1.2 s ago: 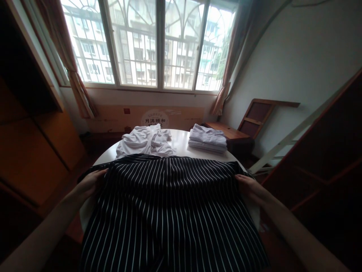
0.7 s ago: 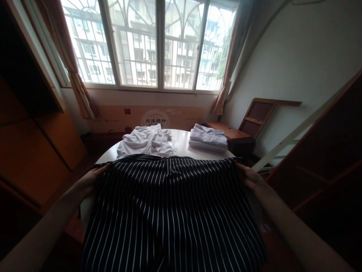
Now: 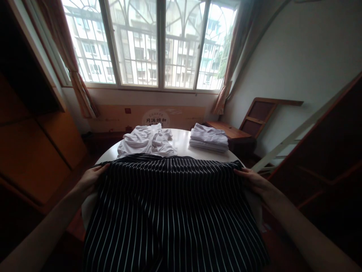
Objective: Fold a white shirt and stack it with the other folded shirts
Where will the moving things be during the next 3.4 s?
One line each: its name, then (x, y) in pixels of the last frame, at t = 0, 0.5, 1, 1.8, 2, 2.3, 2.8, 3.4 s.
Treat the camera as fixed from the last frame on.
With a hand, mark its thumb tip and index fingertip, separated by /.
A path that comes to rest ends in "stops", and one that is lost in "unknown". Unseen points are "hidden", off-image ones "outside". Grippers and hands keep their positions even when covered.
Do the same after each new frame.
left hand: (110, 168)/(111, 167) (109, 169)/(110, 167) (117, 171)/(118, 168) (110, 175)/(110, 175) (113, 179)/(111, 178) (111, 182)/(108, 179) unknown
right hand: (232, 173)/(233, 169) (234, 169)/(234, 167) (232, 168)/(232, 171) (235, 175)/(237, 175) (235, 181)/(236, 176) (234, 181)/(235, 176) (235, 175)/(237, 171) (235, 181)/(236, 178)

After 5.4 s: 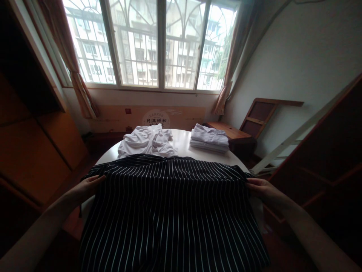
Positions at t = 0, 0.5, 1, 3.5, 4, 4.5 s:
black garment with white pinstripes: (173, 212) (174, 212) (174, 212) (171, 207) (170, 211) (169, 200)
right hand: (244, 185)/(239, 184) (247, 177)/(245, 173) (247, 177)/(244, 175) (258, 147)/(260, 144) (237, 167)/(240, 167) (189, 158)/(188, 152)

